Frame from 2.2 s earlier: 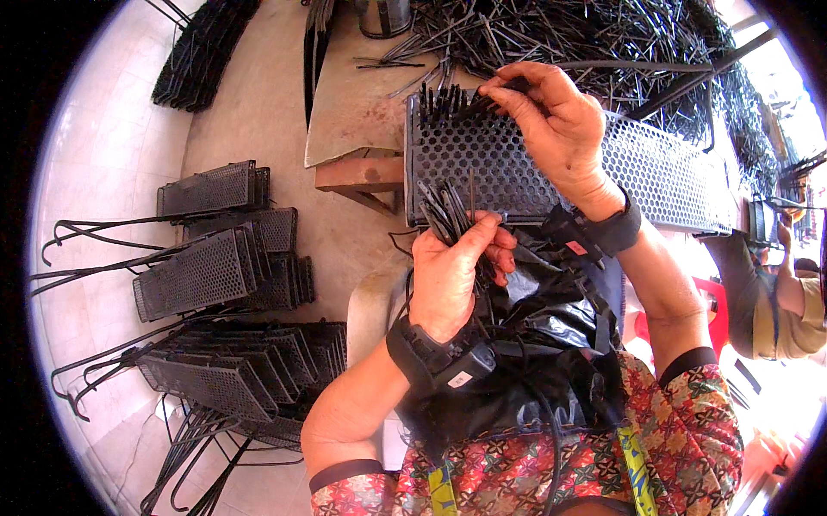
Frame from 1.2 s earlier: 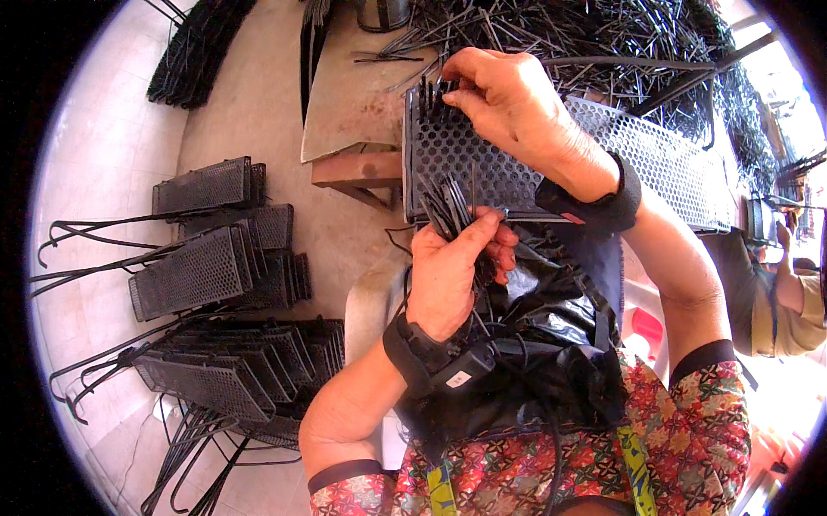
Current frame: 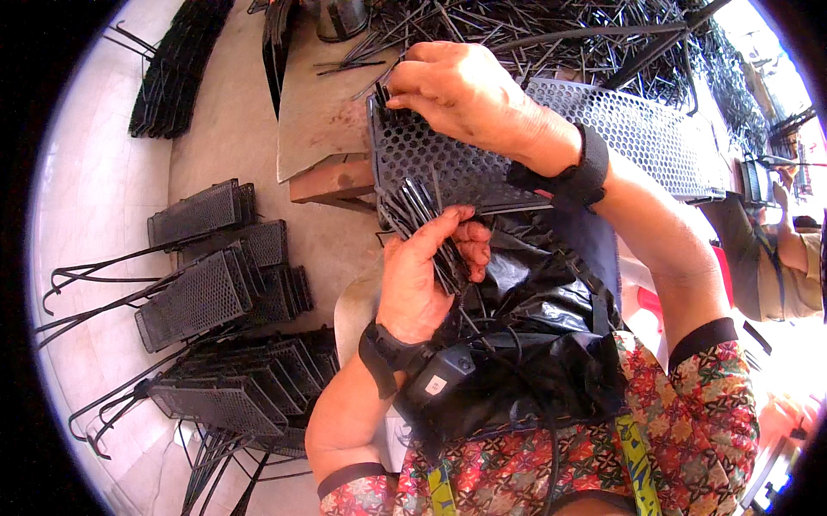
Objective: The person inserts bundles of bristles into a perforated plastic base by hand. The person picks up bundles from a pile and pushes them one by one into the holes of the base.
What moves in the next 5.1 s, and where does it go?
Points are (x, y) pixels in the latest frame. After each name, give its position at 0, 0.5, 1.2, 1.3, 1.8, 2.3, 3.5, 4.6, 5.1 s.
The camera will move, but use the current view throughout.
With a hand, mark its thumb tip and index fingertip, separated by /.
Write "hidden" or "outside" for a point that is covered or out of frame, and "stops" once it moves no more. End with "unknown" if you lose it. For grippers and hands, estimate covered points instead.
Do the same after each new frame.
large bundle of black bristles: (416, 217) (422, 216) (437, 218) (437, 214) (427, 218) (434, 215) (426, 218) (433, 210) (448, 220)
left hand: (445, 214)/(469, 212) (444, 215)/(467, 215) (461, 217)/(484, 218) (460, 217)/(483, 219) (454, 220)/(471, 224) (465, 219)/(481, 223) (452, 220)/(469, 217) (454, 211)/(475, 203) (480, 223)/(491, 215)
right hand: (401, 106)/(411, 91) (408, 90)/(420, 70) (450, 99)/(467, 83) (444, 96)/(461, 89) (433, 94)/(435, 83) (434, 161)/(465, 148) (481, 93)/(492, 83) (438, 96)/(461, 90) (458, 179)/(465, 177)

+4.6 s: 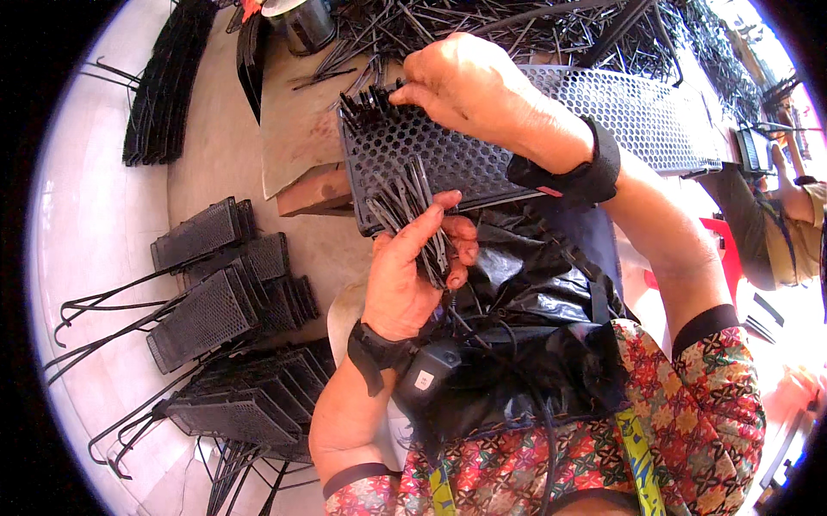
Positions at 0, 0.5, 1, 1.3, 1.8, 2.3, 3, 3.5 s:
large bundle of black bristles: (411, 212) (425, 221) (403, 226) (404, 230) (423, 230) (437, 230) (402, 217) (401, 216)
small bunch of black bristles: hidden hidden (458, 195) (466, 192) (475, 213) (488, 212) (508, 90) (490, 83)
left hand: (430, 211)/(454, 200) (455, 221)/(469, 211) (456, 225)/(453, 211) (460, 222)/(454, 206) (468, 221)/(474, 227) (466, 222)/(466, 228) (428, 209)/(438, 214) (430, 207)/(439, 213)
right hand: (403, 99)/(426, 89) (429, 180)/(438, 176) (470, 174)/(467, 164) (468, 185)/(463, 172) (471, 202)/(461, 196) (487, 198)/(481, 198) (524, 77)/(520, 66) (502, 81)/(502, 65)

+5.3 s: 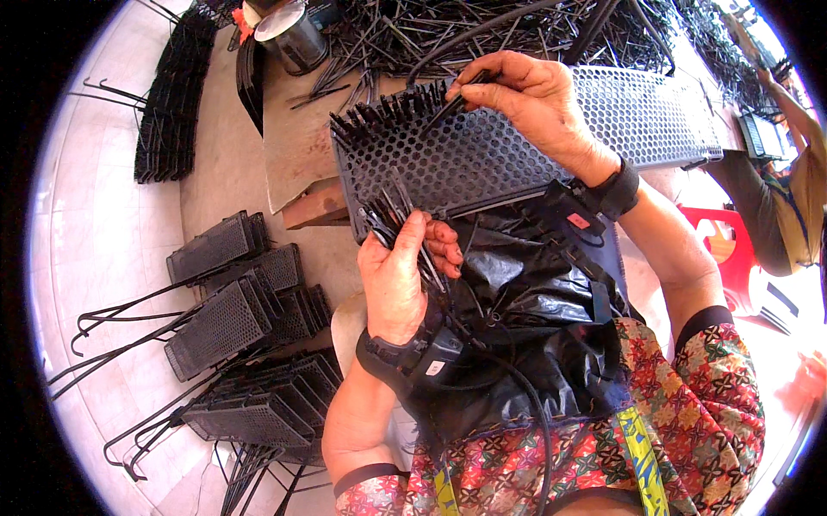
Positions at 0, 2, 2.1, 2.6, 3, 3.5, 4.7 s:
large bundle of black bristles: hidden (394, 219) (394, 219) (409, 228) (408, 229) (408, 230) (389, 251)
small bunch of black bristles: (455, 101) (433, 95) (440, 96) (415, 94) (416, 86) hidden hidden
right hand: (464, 93)/(459, 82) (438, 95)/(431, 82) (444, 91)/(445, 82) (439, 105)/(441, 103) (439, 98)/(443, 94) (436, 102)/(451, 84) (347, 127)/(348, 111)

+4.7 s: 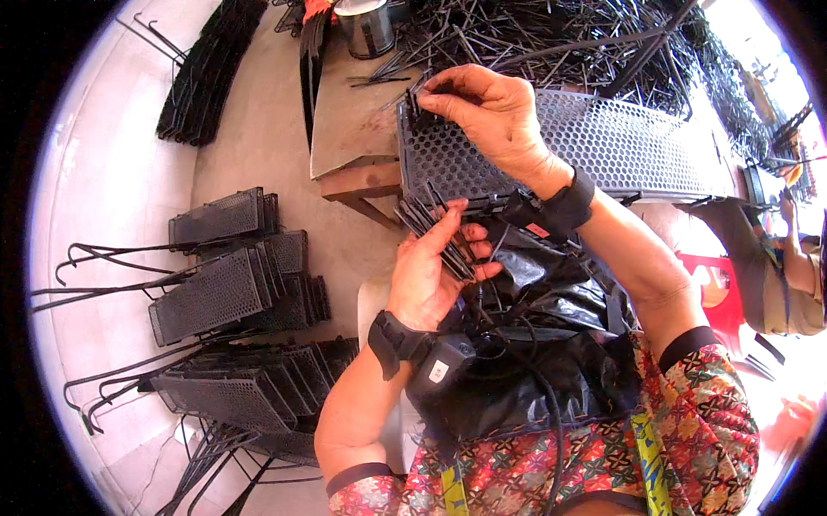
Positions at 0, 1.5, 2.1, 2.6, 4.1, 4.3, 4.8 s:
small bunch of black bristles: hidden hidden (457, 197) (471, 84) hidden hidden hidden
left hand: (449, 213)/(463, 206) (448, 216)/(467, 216) (469, 224)/(486, 225) (437, 206)/(464, 212) (459, 214)/(483, 217) stops
right hand: (428, 101)/(430, 89) (407, 100)/(406, 84) (455, 196)/(456, 192) (476, 82)/(477, 76) (450, 145)/(457, 130) (470, 96)/(476, 86) (443, 101)/(458, 94)

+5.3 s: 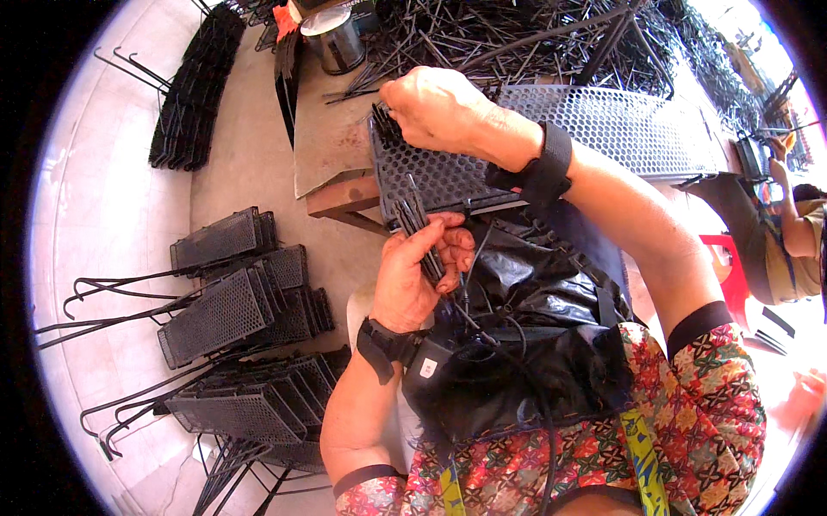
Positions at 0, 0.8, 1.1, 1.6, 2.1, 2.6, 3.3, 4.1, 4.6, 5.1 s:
large bundle of black bristles: (416, 227) (414, 225) (425, 230) (412, 233) (413, 230) (406, 230) (408, 232) (416, 234) (423, 234) (429, 241)
small bunch of black bristles: hidden hidden hidden (447, 190) (451, 192) (474, 107) (406, 101) (431, 103) (398, 103) hidden
left hand: (431, 221)/(455, 220) (429, 220)/(453, 220) (439, 225)/(465, 223) (439, 221)/(447, 219) (441, 224)/(449, 223) (423, 218)/(434, 217) (422, 217)/(436, 216) (432, 218)/(445, 219) (437, 222)/(450, 222) (443, 222)/(460, 223)
right hand: (395, 110)/(404, 106) (394, 124)/(406, 112) (414, 189)/(425, 183) (450, 172)/(456, 182) (454, 156)/(453, 159) (481, 88)/(481, 90) (419, 100)/(417, 90) (442, 106)/(434, 95) (426, 108)/(412, 99) (456, 184)/(457, 163)

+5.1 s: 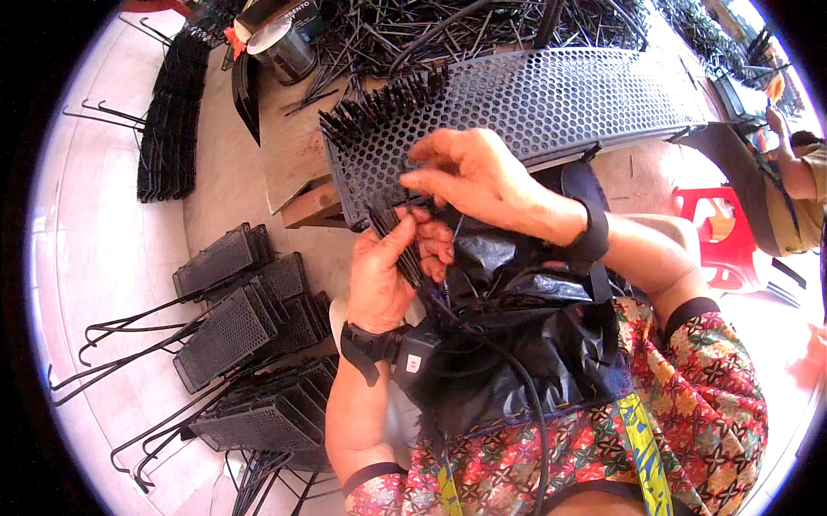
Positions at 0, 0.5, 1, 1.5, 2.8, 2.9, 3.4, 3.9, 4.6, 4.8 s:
large bundle of black bristles: (394, 239) (396, 237) (400, 234) (390, 227) (379, 227) (379, 227) (381, 232) (381, 239) (391, 229) (393, 227)
small bunch of black bristles: hidden (420, 75) (378, 105) hidden hidden hidden hidden hidden hidden hidden
small bunch of black bristles: hidden hidden hidden (413, 208) (347, 138) (349, 138) (318, 123) hidden hidden hidden
left hand: (404, 218)/(425, 215) (391, 222)/(411, 216) (401, 223)/(416, 218) (402, 220)/(421, 216) (381, 211)/(403, 204) (380, 211)/(403, 203) (380, 214)/(402, 207) (373, 220)/(397, 209) (389, 216)/(413, 203) (392, 218)/(416, 203)
right hand: (411, 177)/(411, 154) (424, 72)/(427, 55) (385, 115)/(401, 103) (404, 191)/(405, 195) (355, 136)/(352, 121) (358, 138)/(355, 124) (327, 131)/(343, 122) (320, 139)/(325, 123) (333, 140)/(336, 113) (365, 131)/(372, 104)

